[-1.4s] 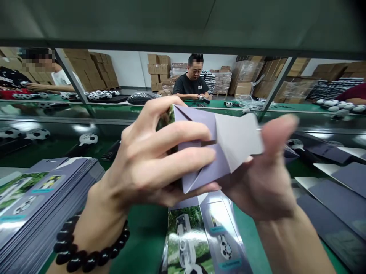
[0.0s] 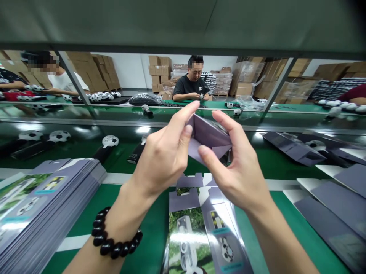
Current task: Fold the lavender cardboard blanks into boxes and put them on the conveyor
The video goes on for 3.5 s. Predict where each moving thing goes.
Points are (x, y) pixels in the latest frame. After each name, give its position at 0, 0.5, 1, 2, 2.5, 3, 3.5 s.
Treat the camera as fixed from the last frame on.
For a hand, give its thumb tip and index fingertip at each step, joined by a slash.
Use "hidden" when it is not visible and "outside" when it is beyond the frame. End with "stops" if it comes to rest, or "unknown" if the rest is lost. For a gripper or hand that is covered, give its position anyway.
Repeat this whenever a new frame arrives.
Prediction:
lavender cardboard box: (207, 139) (201, 134) (212, 147) stops
lavender cardboard box: (203, 232) (203, 232) (205, 231) (238, 110) (256, 144) hidden hidden
left hand: (190, 130)/(198, 105) (185, 143)/(199, 117) (195, 187)/(186, 181) (264, 151)/(193, 71) (242, 172)/(250, 112) (225, 178)/(237, 148) (202, 171)/(216, 153)
right hand: (203, 147)/(211, 115) (209, 147)/(203, 129) (213, 179)/(220, 180) unknown

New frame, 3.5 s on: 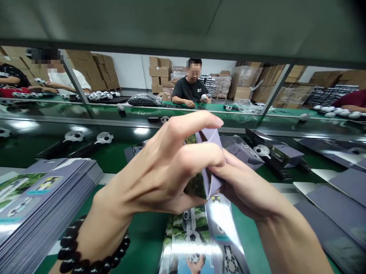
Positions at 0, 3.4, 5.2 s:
lavender cardboard box: (201, 236) (208, 169) hidden
right hand: (201, 152)/(184, 145) (214, 168)/(202, 158) unknown

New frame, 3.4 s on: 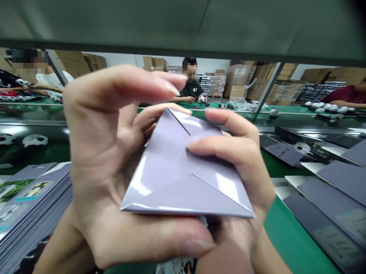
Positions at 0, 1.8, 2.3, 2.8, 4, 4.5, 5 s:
lavender cardboard box: (186, 167) hidden hidden (290, 148) stops
lavender cardboard box: hidden (249, 157) (202, 156) (171, 172) (189, 146) stops
lavender cardboard box: hidden hidden hidden hidden (193, 228) (203, 142) (215, 150)

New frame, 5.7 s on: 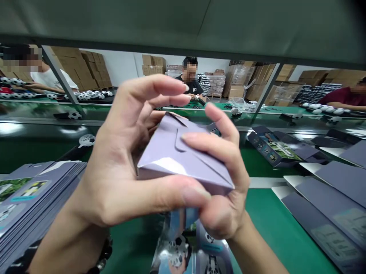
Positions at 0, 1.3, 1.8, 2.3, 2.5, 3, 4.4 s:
lavender cardboard box: (184, 160) (184, 140) stops
lavender cardboard box: hidden (191, 228) (206, 168) (222, 140) (209, 154) (190, 173) (176, 151)
lavender cardboard box: hidden hidden (199, 259) (199, 259) (199, 259) (199, 259) (193, 229)

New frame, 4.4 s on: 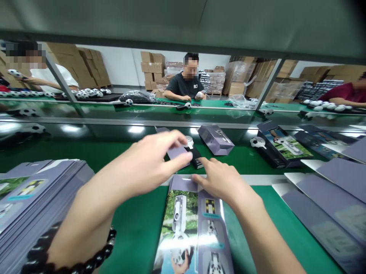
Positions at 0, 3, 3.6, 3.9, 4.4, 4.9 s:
lavender cardboard box: (193, 226) (179, 130) (165, 154) stops
lavender cardboard box: hidden (192, 234) (192, 228) (204, 214) (230, 127) (224, 144)
right hand: (196, 175)/(200, 164) (185, 158)/(189, 127) (203, 189)/(210, 179) (217, 144)/(218, 137) unknown

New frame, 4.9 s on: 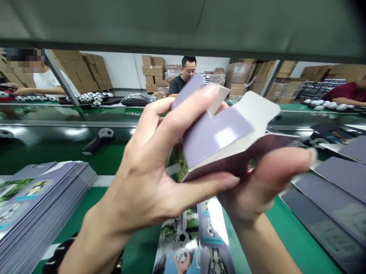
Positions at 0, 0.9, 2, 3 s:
lavender cardboard box: (217, 145) (189, 165) (177, 128) (106, 136)
left hand: (236, 185)/(212, 97) (221, 170)/(187, 130) (188, 150)/(171, 100) (120, 138)/(90, 133)

